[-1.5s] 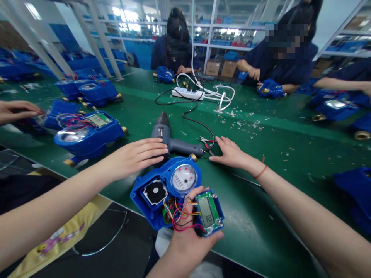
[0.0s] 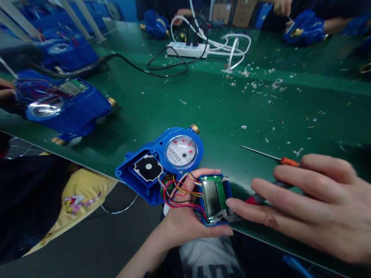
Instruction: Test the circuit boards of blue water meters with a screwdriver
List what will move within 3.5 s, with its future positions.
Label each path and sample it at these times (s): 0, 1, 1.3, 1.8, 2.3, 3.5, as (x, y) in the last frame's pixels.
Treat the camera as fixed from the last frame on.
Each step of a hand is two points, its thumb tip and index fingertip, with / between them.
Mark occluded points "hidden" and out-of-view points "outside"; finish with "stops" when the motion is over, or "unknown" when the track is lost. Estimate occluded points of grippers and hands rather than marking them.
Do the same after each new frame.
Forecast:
red and grey cutting pliers: (250, 203) (248, 214) (257, 208) (248, 206) (249, 215) (247, 218)
left hand: (235, 237)/(216, 174) (238, 242)/(213, 175) (238, 242)/(215, 175) (239, 241)/(215, 175) (237, 249)/(217, 178) (239, 250)/(216, 177)
right hand: (282, 212)/(234, 206) (266, 205)/(234, 197) (279, 201)/(240, 190) (279, 225)/(233, 202) (271, 226)/(237, 211) (266, 215)/(233, 200)

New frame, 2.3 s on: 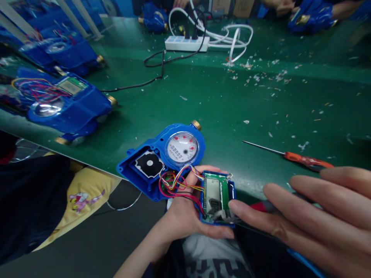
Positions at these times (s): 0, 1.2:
right hand: (275, 221)/(240, 206) (270, 210)/(236, 195)

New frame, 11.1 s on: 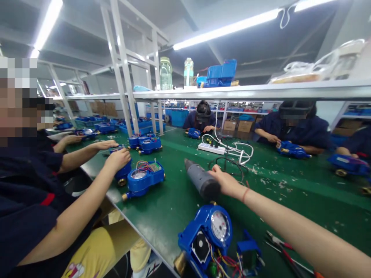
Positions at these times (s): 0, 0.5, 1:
grey heat gun: (204, 181) (190, 179) (193, 183)
right hand: (209, 186)/(208, 180) (208, 186)/(203, 180) (264, 248)/(242, 241)

